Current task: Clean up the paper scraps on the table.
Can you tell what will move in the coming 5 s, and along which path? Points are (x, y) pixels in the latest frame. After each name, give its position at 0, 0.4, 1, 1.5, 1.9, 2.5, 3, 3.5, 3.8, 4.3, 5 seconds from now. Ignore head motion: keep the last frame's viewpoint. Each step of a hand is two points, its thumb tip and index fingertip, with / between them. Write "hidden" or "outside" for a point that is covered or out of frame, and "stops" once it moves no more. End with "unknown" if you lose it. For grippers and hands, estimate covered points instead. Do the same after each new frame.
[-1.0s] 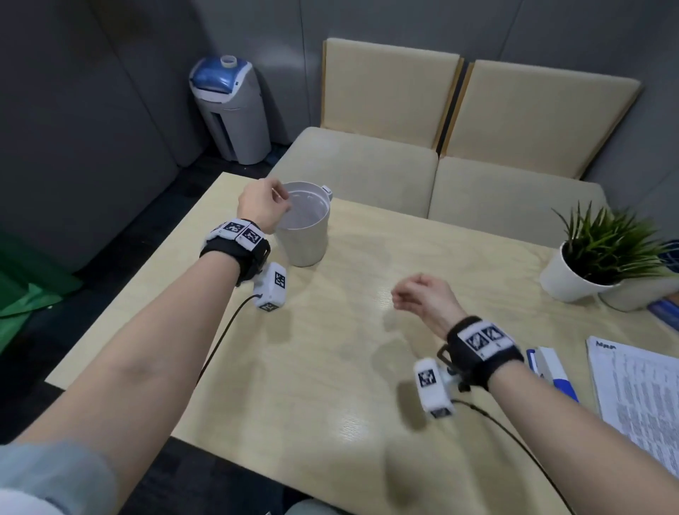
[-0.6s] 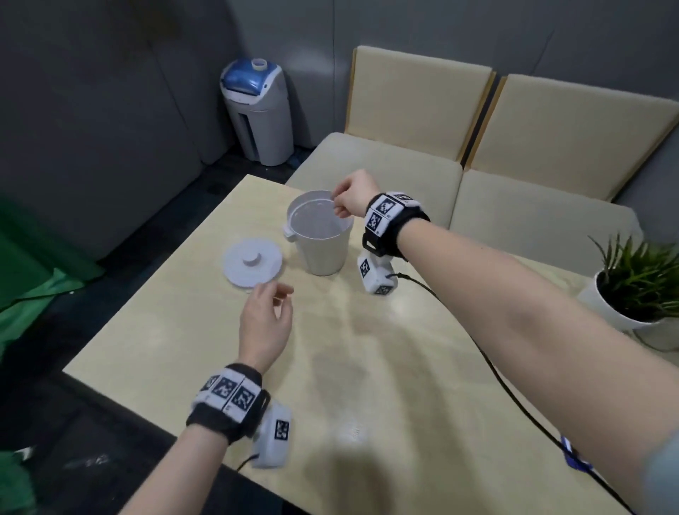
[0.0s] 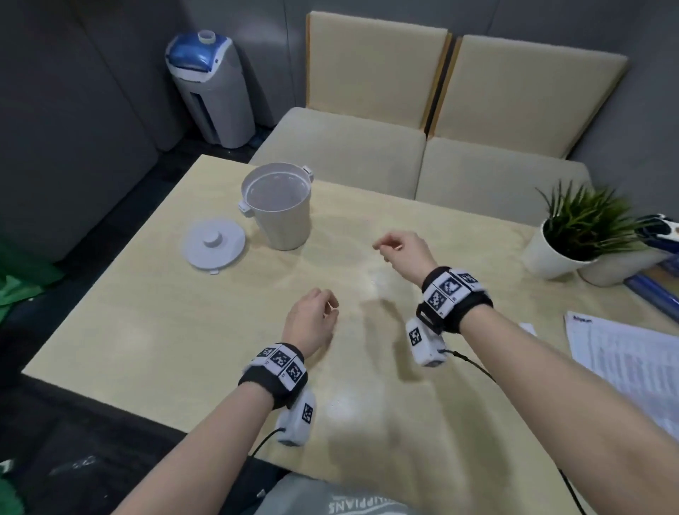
left hand: (335, 310)/(334, 308) (385, 332)/(371, 326) (370, 335)/(365, 330) (366, 332)/(365, 318) (368, 326)/(366, 324) (374, 323)/(374, 325) (390, 324)/(393, 323) (390, 320)/(395, 324) (388, 324)/(388, 325) (279, 171)/(275, 171) (256, 212)/(253, 225)
right hand: (380, 247)/(371, 248) (389, 334)/(402, 328) (390, 327)/(394, 326) (392, 326)/(397, 322) (390, 320)/(392, 320) (426, 348)/(429, 346) (410, 346)/(400, 346) (408, 340)/(401, 336) (416, 346)/(410, 351) (414, 344)/(413, 346) (341, 214)/(344, 214)

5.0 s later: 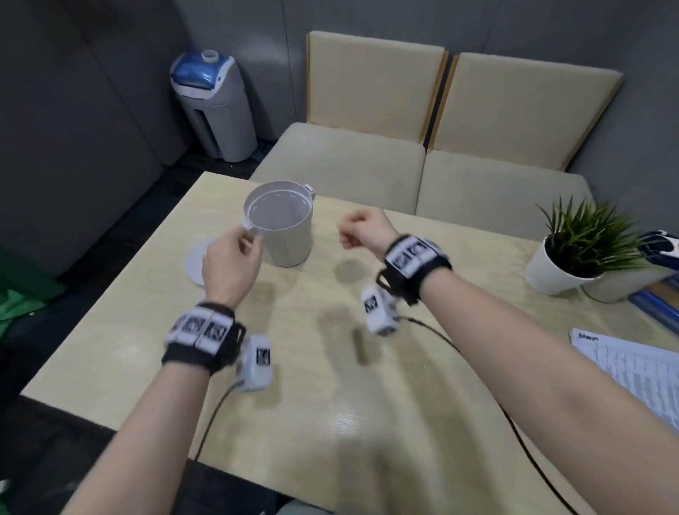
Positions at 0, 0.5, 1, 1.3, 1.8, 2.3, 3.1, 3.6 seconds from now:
left hand: (260, 233)/(256, 245) (252, 305)/(249, 316) (374, 348)/(373, 345) (404, 359)/(404, 346) (403, 342)/(402, 341) (400, 340)/(395, 338) (270, 193)/(280, 188) (262, 200)/(279, 193)
right hand: (344, 233)/(347, 234) (282, 172)/(287, 175) (427, 329)/(425, 329) (418, 369)/(427, 365) (428, 357)/(429, 352) (443, 361)/(442, 363) (471, 378)/(469, 374) (472, 360)/(470, 353)

